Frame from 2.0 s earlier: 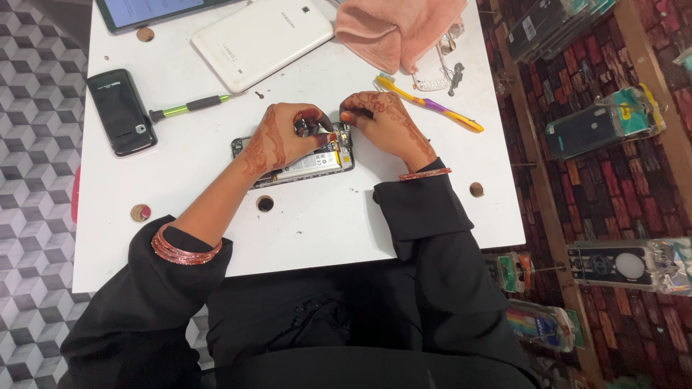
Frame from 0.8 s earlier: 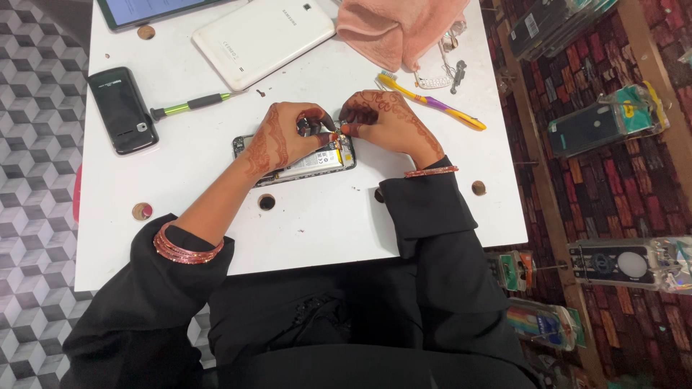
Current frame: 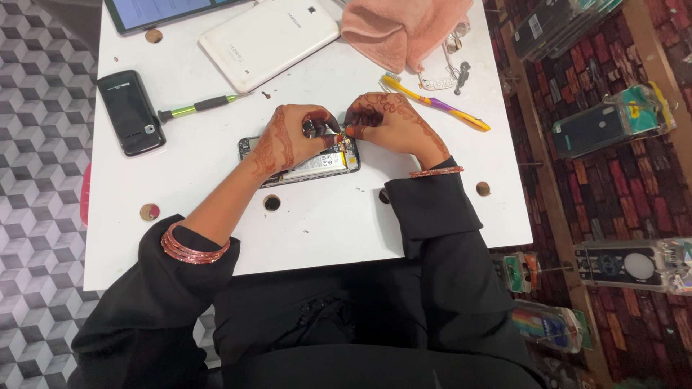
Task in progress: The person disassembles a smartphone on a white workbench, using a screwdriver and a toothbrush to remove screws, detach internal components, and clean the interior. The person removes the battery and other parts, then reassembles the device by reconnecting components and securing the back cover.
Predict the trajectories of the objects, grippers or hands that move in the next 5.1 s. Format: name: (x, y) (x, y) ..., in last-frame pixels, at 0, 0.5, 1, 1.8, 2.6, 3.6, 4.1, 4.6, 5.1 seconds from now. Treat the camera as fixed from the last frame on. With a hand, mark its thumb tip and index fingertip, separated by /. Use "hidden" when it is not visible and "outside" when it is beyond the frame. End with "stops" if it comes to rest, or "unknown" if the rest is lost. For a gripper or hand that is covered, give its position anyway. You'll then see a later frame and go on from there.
right hand: (350, 134)/(351, 123) (351, 138)/(350, 121) (355, 140)/(349, 120) (370, 121)/(350, 117) (350, 157)/(343, 123) (368, 129)/(361, 121) (350, 136)/(352, 120) stops

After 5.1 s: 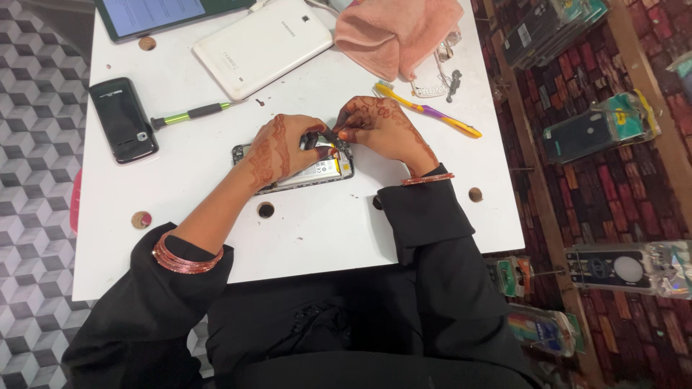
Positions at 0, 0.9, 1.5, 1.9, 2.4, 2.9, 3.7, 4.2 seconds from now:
small black plastic phone component: hidden hidden hidden hidden hidden hidden (283, 144) (304, 142)
left hand: (331, 155)/(326, 136) (327, 154)/(321, 138) (331, 176)/(327, 142) (332, 177)/(328, 143) (332, 175)/(327, 147) (328, 162)/(326, 135) (251, 67)/(288, 90) (272, 74)/(296, 96)
right hand: (345, 136)/(342, 121) (343, 139)/(341, 124) (344, 137)/(342, 128) (344, 131)/(344, 124) (347, 148)/(337, 127) (347, 148)/(339, 129) (288, 183)/(283, 119) (311, 124)/(309, 110)

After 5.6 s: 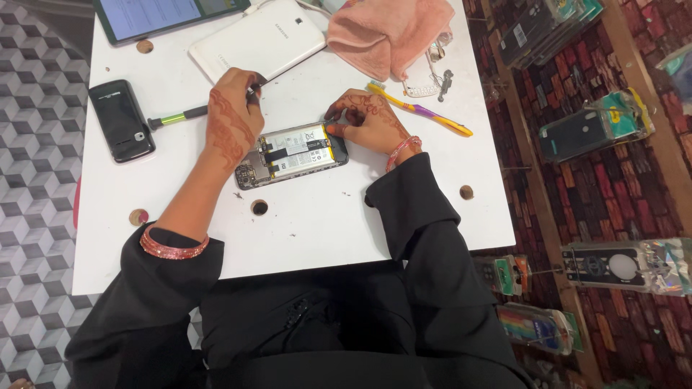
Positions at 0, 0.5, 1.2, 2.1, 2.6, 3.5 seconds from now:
left hand: (254, 97)/(261, 84) (245, 104)/(266, 79) (259, 120)/(291, 91) (283, 116)/(297, 91) (273, 112)/(285, 86) (314, 171)/(333, 149)
right hand: (329, 135)/(329, 119) (328, 133)/(332, 120) (330, 122)/(330, 115) (309, 116)/(319, 105) (317, 109)/(321, 107) (349, 103)/(344, 99)

